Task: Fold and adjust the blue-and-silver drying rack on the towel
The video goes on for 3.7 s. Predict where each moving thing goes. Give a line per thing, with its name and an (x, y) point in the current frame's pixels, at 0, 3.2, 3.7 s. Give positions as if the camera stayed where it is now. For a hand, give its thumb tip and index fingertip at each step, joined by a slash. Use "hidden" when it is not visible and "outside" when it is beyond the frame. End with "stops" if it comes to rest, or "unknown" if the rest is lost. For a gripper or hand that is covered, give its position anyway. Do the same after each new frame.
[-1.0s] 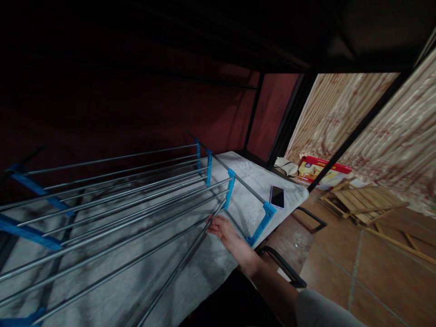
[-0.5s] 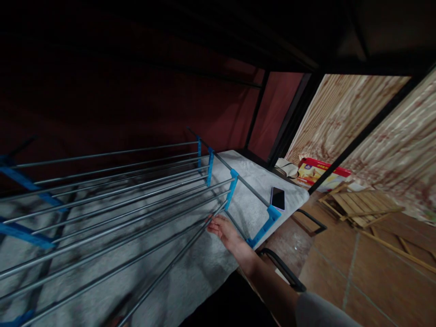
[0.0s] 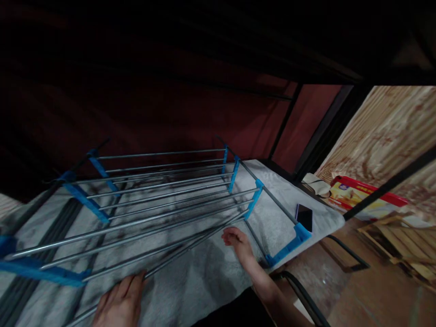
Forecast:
blue-and-silver drying rack: (170, 204) hidden (165, 216)
right hand: (227, 235)/(224, 234) (67, 288)/(65, 276) (54, 291)/(69, 281)

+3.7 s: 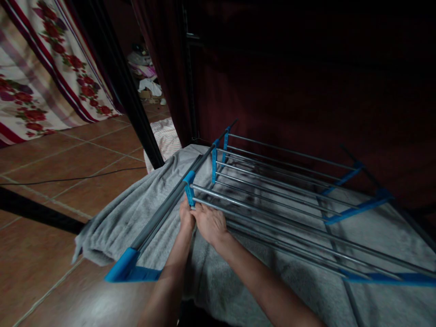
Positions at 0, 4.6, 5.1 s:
blue-and-silver drying rack: (264, 207) (267, 209) (276, 209)
silver metal rod: (255, 240) (262, 240) (264, 241)

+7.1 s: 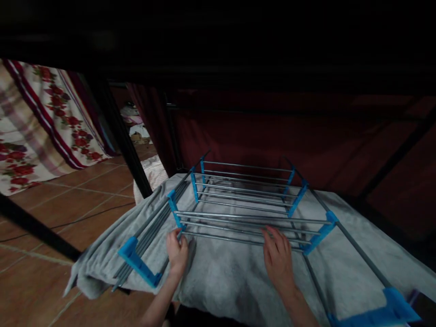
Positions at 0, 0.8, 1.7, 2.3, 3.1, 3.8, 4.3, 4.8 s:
blue-and-silver drying rack: (242, 211) (233, 203) (233, 203) (237, 203) (241, 200) (245, 197) (239, 197) (238, 199)
silver metal rod: (245, 218) (241, 209) (244, 210) (246, 206) (240, 206) (246, 203) stops
left hand: (181, 236)/(181, 230) (177, 204)/(176, 200) stops
right hand: (267, 247)/(258, 233) (244, 214)/(240, 210) (246, 214)/(240, 209) (243, 210)/(239, 208) (241, 208)/(239, 207) (318, 219)/(314, 204) (335, 206)/(323, 214) (323, 203)/(315, 206)

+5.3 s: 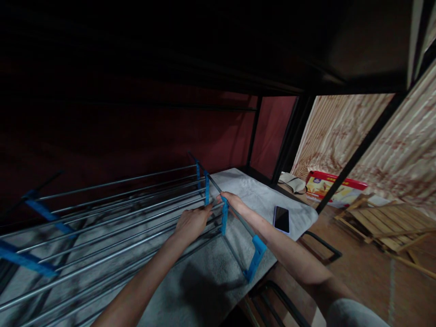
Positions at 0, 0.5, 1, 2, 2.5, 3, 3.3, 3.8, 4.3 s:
blue-and-silver drying rack: (142, 229) (140, 229) (137, 231) (130, 235) (130, 236) (132, 236) (123, 243) (131, 243) (110, 258)
silver metal rod: (140, 243) (138, 244) (137, 245) (131, 247) (129, 250) (132, 247) (117, 252) (124, 251) (124, 251)
left hand: (210, 214)/(213, 206) (209, 216)/(212, 209) (207, 216)/(212, 208) (204, 220)/(208, 211) (203, 220)/(207, 214) (203, 220)/(205, 216) (205, 223)/(208, 209) unknown
right hand: (219, 192)/(216, 198) (218, 193)/(216, 199) (218, 194)/(214, 201) (213, 197)/(213, 203) (213, 199)/(212, 205) (208, 205)/(211, 206) (209, 211)/(211, 208) (210, 211)/(213, 206) (211, 209)/(215, 205)

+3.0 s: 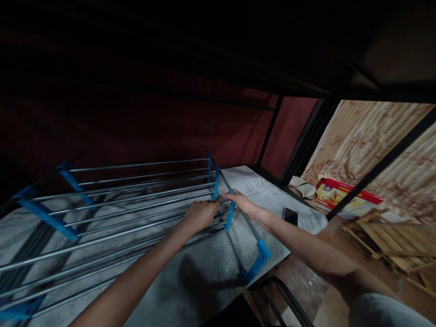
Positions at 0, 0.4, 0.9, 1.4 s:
blue-and-silver drying rack: (155, 213) (147, 218) (152, 220) (137, 229)
silver metal rod: (150, 224) (138, 226) (145, 226) (145, 226)

